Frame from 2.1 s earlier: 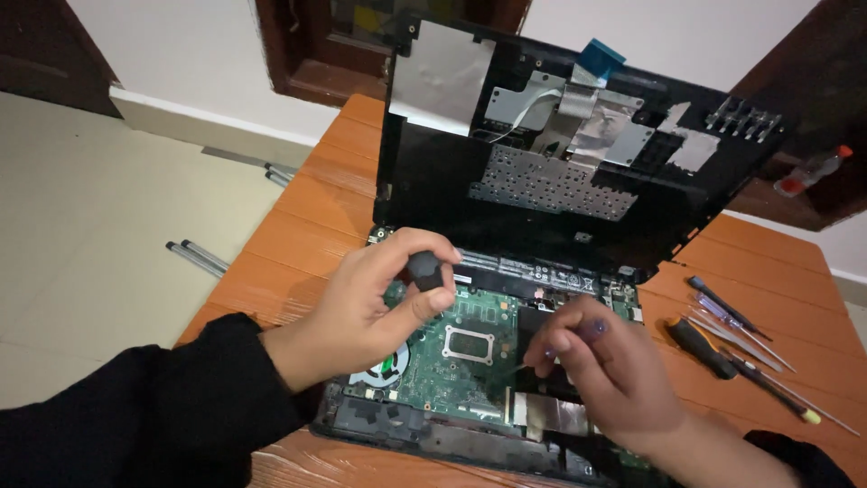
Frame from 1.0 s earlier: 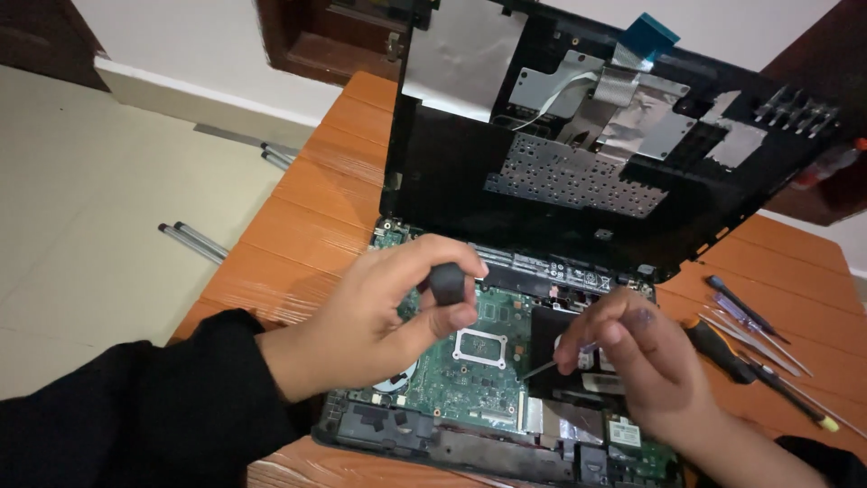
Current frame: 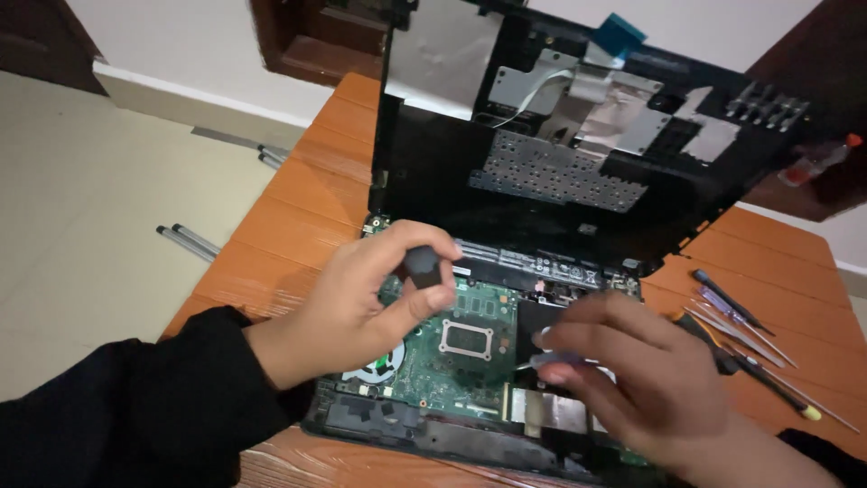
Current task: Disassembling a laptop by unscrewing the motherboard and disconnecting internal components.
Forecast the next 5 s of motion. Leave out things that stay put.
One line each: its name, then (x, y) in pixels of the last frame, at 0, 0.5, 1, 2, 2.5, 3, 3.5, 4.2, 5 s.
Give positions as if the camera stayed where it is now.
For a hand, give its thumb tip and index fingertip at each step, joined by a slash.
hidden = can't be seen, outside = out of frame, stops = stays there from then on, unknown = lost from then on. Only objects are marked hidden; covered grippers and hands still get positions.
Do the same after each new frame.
black-handled screwdriver: (421, 268) (427, 275) (431, 282) (426, 286) (433, 290) (428, 289) (428, 284) stops
clear purple-handled screwdriver: (553, 359) (557, 376) hidden hidden hidden hidden (551, 371) (575, 337) (576, 380)
left hand: (448, 290)/(458, 261) (451, 295)/(458, 269) (458, 305)/(463, 278) (457, 308)/(462, 286) (459, 311)/(467, 288) (455, 312)/(463, 287) (456, 307)/(462, 282) stops
right hand: (549, 369)/(545, 344) (539, 401)/(563, 376) (541, 395)/(521, 330) (543, 385)/(524, 303) (541, 316)/(499, 329) (564, 389)/(506, 343) (555, 379)/(515, 340) (534, 371)/(596, 292) (565, 418)/(554, 390)

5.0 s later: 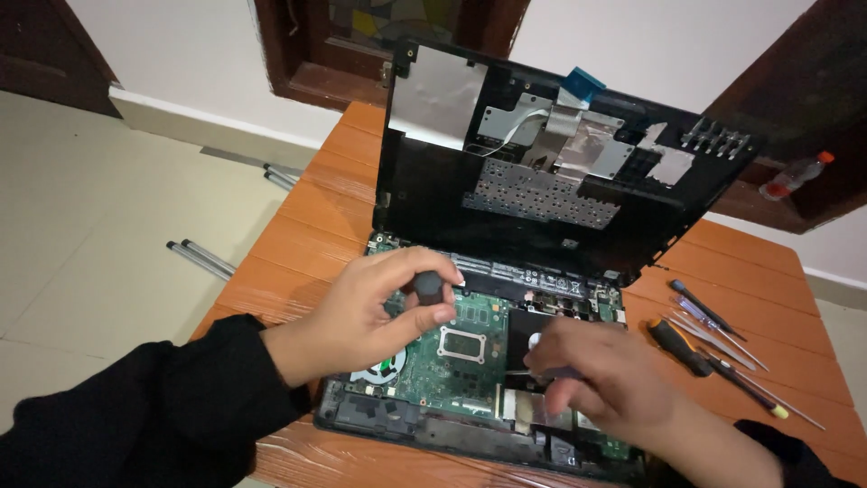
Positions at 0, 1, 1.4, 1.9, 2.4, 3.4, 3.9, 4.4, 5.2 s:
black-handled screwdriver: (428, 289) (430, 297) (430, 299) (430, 300) (430, 299) (429, 299) (430, 300) (522, 322) (580, 332)
clear purple-handled screwdriver: (555, 373) (553, 373) (552, 345) (553, 345) (548, 357) (553, 360) (555, 362) (596, 384) (657, 416)
left hand: (450, 310)/(457, 285) (452, 322)/(460, 297) (453, 324)/(462, 299) (454, 323)/(461, 299) (453, 324)/(460, 298) (452, 321)/(460, 299) (452, 322)/(459, 299) (545, 353)/(556, 323) (592, 352)/(604, 330)
right hand: (545, 403)/(538, 383) (529, 374)/(510, 361) (536, 346)/(527, 343) (538, 344)/(530, 342) (535, 359)/(522, 353) (537, 374)/(522, 366) (537, 369)/(519, 360) (680, 406)/(659, 395) (663, 432)/(645, 407)

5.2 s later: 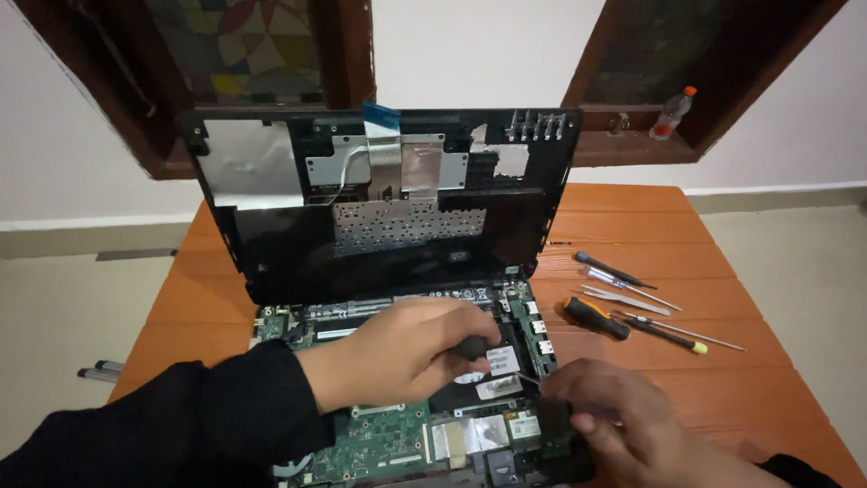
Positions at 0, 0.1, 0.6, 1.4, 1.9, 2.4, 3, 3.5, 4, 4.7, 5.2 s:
black-handled screwdriver: (471, 348) (472, 356) (476, 423) (392, 446) (395, 445) (378, 470) hidden hidden (325, 407) (340, 428) (350, 442)
clear purple-handled screwdriver: (576, 403) (577, 402) (546, 383) (535, 426) (537, 460) (537, 460) (518, 401) (487, 402) (459, 387) (464, 401) (498, 398)
left hand: (488, 365)/(492, 340) (491, 372)/(493, 348) (484, 436)/(495, 417) (381, 437)/(386, 419) (385, 442)/(386, 421) (375, 466)/(393, 435) outside/(400, 484) (398, 429)/(413, 435) (351, 422)/(372, 390) (383, 471)/(399, 465) (374, 460)/(394, 413)
right hand: (584, 418)/(565, 396) (584, 415)/(567, 396) (574, 417)/(555, 403) (547, 465)/(530, 451) (517, 470)/(504, 456) (517, 468)/(502, 451) (530, 458)/(522, 439) (520, 426)/(500, 429) (474, 436)/(460, 418) (490, 459)/(465, 432) (509, 433)/(481, 407)

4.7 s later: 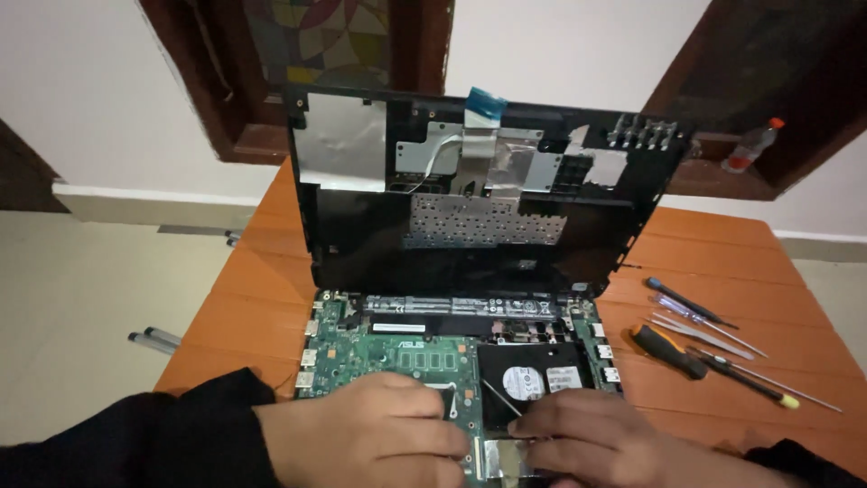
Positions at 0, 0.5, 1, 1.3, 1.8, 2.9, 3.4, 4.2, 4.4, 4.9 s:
black-handled screwdriver: (402, 425) (411, 443) (427, 416) (430, 421) (484, 404) outside (463, 439) (420, 393) (417, 385) (429, 369)
clear purple-handled screwdriver: (526, 419) (565, 421) (590, 434) (608, 416) (618, 419) (634, 405) (645, 426) (552, 440) (572, 431) (587, 422)
left hand: (444, 481)/(454, 477) (437, 466)/(457, 419) (457, 442)/(465, 405) (467, 439)/(475, 402) (509, 422)/(518, 389) (504, 469)/(516, 467) (476, 440)/(481, 419) (434, 423)/(451, 381) (425, 418)/(453, 369) (432, 400)/(457, 356)
right hand: outside/(523, 453) (580, 462)/(542, 428) (613, 474)/(566, 445) (617, 430)/(576, 415) (612, 426)/(578, 424) (607, 391)/(592, 409) (637, 432)/(594, 417) (547, 467)/(518, 444) (569, 462)/(539, 438) (587, 438)/(559, 424)

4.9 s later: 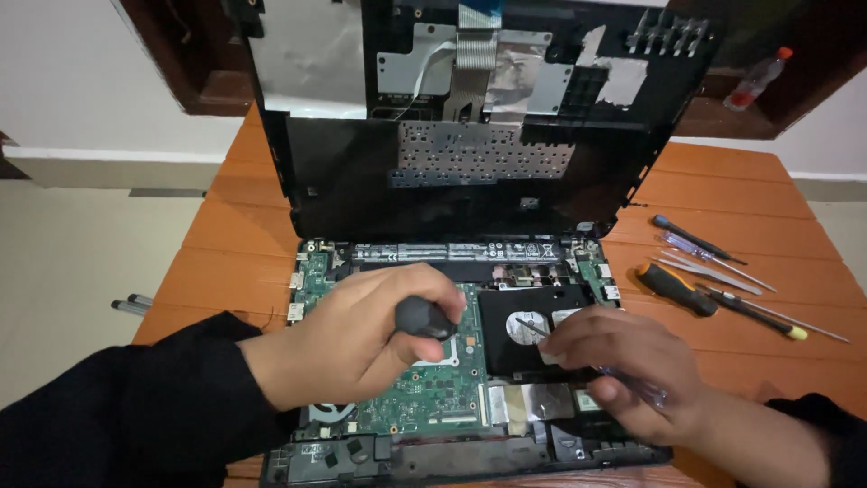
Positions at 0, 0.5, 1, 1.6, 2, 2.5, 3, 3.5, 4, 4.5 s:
black-handled screwdriver: (424, 319) (420, 318) (434, 299) (475, 260) (464, 254) (447, 244) (461, 266) (447, 261) (457, 283) (451, 292)
clear purple-handled screwdriver: (599, 366) (595, 370) (593, 368) (590, 364) (585, 362) (584, 362) (587, 364) (600, 380) (589, 369) (588, 381)
left hand: (430, 352)/(454, 304) (424, 347)/(455, 297) (442, 329)/(474, 260) (490, 271)/(497, 240) (474, 247)/(493, 227) (450, 216)/(465, 211) (466, 261)/(489, 231) (428, 227)/(416, 207) (436, 261)/(411, 246) (436, 285)/(410, 253)
right hand: (601, 383)/(566, 370) (590, 387)/(558, 372) (587, 382)/(554, 371) (583, 379)/(553, 368) (581, 378)/(554, 368) (580, 376)/(552, 367) (582, 380)/(552, 367) (560, 376)/(549, 366) (551, 365)/(547, 355) (550, 367)/(546, 357)

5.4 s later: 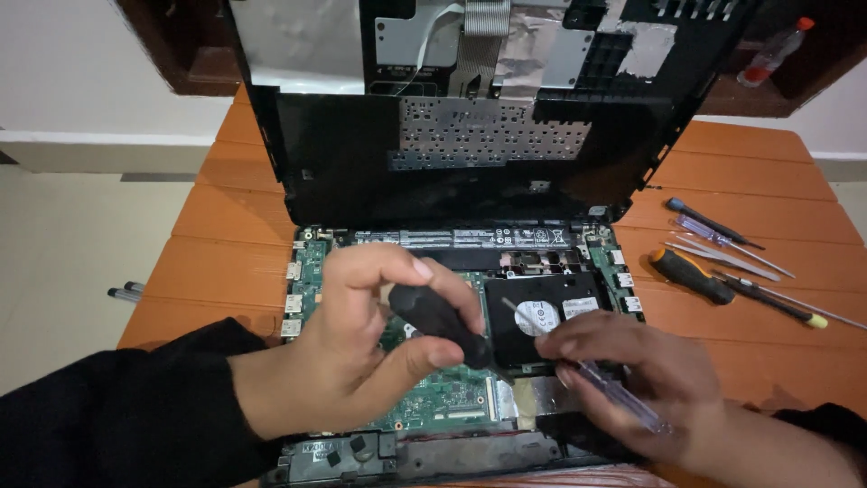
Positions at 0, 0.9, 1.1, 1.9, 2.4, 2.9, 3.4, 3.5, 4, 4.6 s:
black-handled screwdriver: (444, 327) (445, 343) (446, 342) (469, 330) (468, 333) (469, 336) (467, 336) (463, 336) (459, 345) (459, 363)
clear purple-handled screwdriver: (599, 378) (613, 390) (614, 389) (609, 391) (607, 392) (607, 394) (613, 399) (609, 404) (570, 409) (557, 373)
left hand: (452, 347)/(422, 280) (471, 362)/(465, 315) (472, 364)/(470, 315) (462, 353)/(466, 306) (465, 358)/(466, 309) (477, 360)/(474, 317) (470, 356)/(479, 311) (465, 350)/(476, 311) (464, 365)/(480, 317) (467, 383)/(483, 333)
right hand: (564, 378)/(566, 352) (592, 413)/(572, 372) (592, 414)/(573, 373) (589, 411)/(567, 369) (588, 409)/(564, 375) (584, 410)/(554, 384) (583, 412)/(587, 378) (583, 421)/(582, 386) (532, 435)/(521, 404) (520, 392)/(517, 340)

